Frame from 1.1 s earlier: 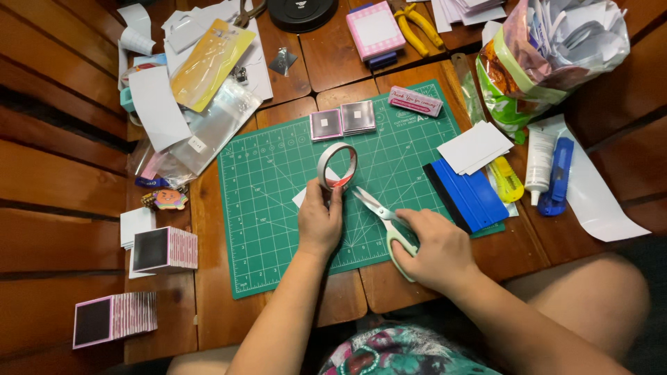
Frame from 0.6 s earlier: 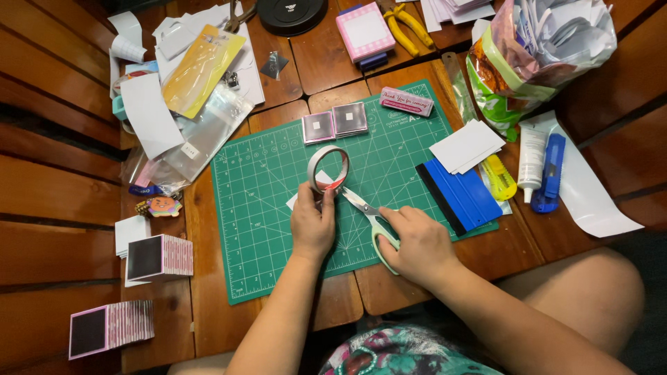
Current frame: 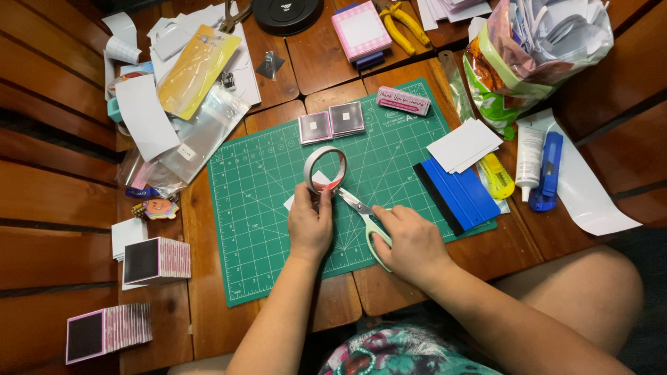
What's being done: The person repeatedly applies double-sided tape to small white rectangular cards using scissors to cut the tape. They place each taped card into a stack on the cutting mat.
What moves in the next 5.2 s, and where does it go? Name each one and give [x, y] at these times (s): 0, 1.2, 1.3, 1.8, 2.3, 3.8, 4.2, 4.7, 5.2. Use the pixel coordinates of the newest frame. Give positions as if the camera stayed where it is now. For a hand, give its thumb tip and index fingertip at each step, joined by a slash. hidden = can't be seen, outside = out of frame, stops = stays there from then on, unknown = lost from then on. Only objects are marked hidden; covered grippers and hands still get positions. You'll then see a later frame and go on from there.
roll of double-sided tape: [325, 169] [274, 168] [275, 168] [257, 173] [254, 175] [272, 172] [323, 172] [323, 178] [324, 178]
scissors with pale green handles: [371, 219] [420, 187] [420, 187] [420, 187] [420, 187] [420, 187] [409, 184] [406, 183] [421, 192]
small white rectangular card: [303, 193] [303, 193] [303, 193] [303, 193] [301, 198] [461, 143] stops
left hand: [326, 189]/[320, 189] [283, 185]/[283, 183] [283, 185]/[283, 182] [266, 189]/[267, 186] [262, 190]/[264, 190] [282, 190]/[282, 189] [324, 195]/[320, 191] [328, 201]/[324, 197] [327, 201]/[324, 196]
right hand: [373, 236]/[374, 213] [355, 204]/[347, 191] [328, 221]/[317, 207] [333, 211]/[333, 190] [292, 248]/[293, 230] [489, 129]/[491, 115] [410, 201]/[411, 173] [402, 207]/[399, 174] [400, 197]/[387, 183]

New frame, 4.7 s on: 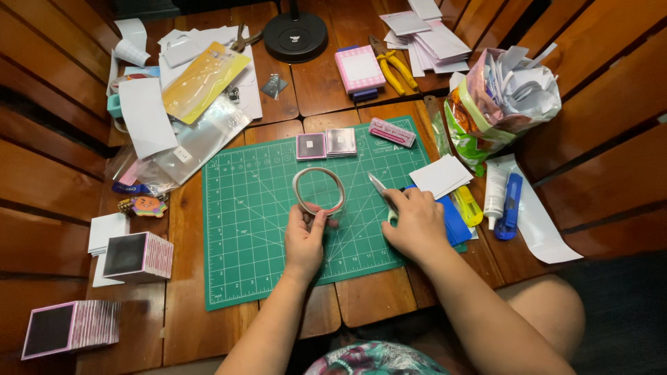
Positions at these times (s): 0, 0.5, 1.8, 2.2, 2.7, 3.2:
roll of double-sided tape: [318, 191] [319, 191] [462, 198] [481, 212] [530, 196] [529, 192]
scissors with pale green handles: [392, 204] [405, 213] [532, 198] stops
left hand: [320, 212]/[317, 208] [319, 212]/[317, 208] [456, 218]/[454, 223] [466, 229]/[473, 238] [442, 207]/[431, 170] [440, 202]/[431, 177]
right hand: [386, 226]/[386, 196] [386, 216]/[375, 202] [477, 237]/[478, 214] [510, 230]/[497, 227] [520, 208]/[522, 201] [518, 214]/[520, 207]

